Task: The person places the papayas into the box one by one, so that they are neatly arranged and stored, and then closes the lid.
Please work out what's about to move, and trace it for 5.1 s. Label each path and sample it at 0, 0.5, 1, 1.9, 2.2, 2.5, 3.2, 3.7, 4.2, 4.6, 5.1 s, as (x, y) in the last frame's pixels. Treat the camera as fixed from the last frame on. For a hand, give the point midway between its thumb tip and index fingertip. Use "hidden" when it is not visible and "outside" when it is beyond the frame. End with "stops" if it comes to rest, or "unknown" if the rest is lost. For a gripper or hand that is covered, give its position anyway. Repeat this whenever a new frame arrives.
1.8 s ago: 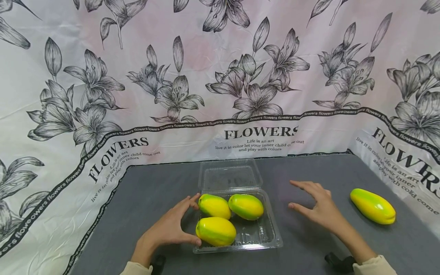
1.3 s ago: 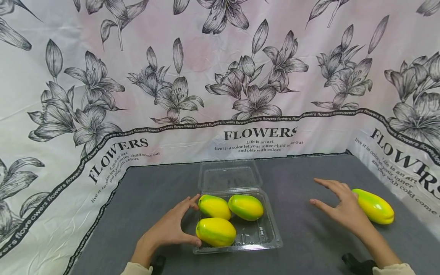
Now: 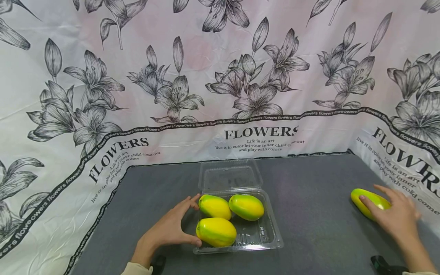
yellow-green papaya: (372, 205) (371, 204) (369, 205) (356, 197) (348, 192) (340, 189) (324, 183) (310, 181) (297, 182) (291, 187) (283, 192)
right hand: (371, 189) (374, 191) (370, 193) (353, 187) (346, 184) (338, 181) (321, 176) (308, 174) (295, 176) (288, 180) (280, 185)

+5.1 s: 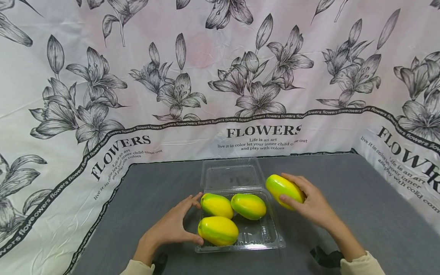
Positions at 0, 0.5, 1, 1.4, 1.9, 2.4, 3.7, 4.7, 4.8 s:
yellow-green papaya: (285, 192) (279, 196) (268, 203) (260, 211) (252, 222) (253, 226) stops
right hand: (282, 185) (277, 190) (266, 199) (258, 209) (252, 222) (252, 226) (271, 186) (260, 170) (260, 171)

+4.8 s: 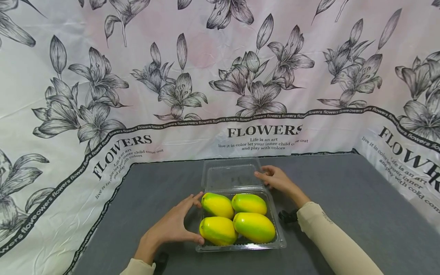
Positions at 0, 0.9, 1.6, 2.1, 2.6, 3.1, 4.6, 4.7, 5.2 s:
left hand: (207, 223) (207, 222) (207, 222) (208, 222) (208, 221) (207, 214) (203, 212) (204, 214) (207, 216)
right hand: (261, 170) (262, 162) (267, 162) (272, 171) (277, 191) (279, 205) (279, 210) (279, 209) (279, 213)

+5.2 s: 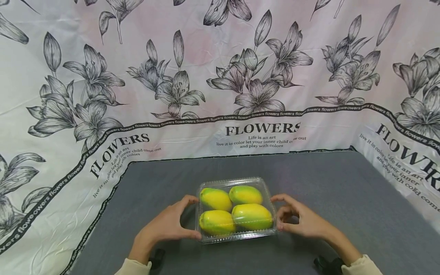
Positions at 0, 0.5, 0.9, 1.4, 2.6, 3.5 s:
left hand: (205, 215) (205, 214) (205, 214) (205, 209) (206, 223) (206, 229)
right hand: (277, 211) (276, 212) (276, 212) (276, 212) (278, 225) (278, 225)

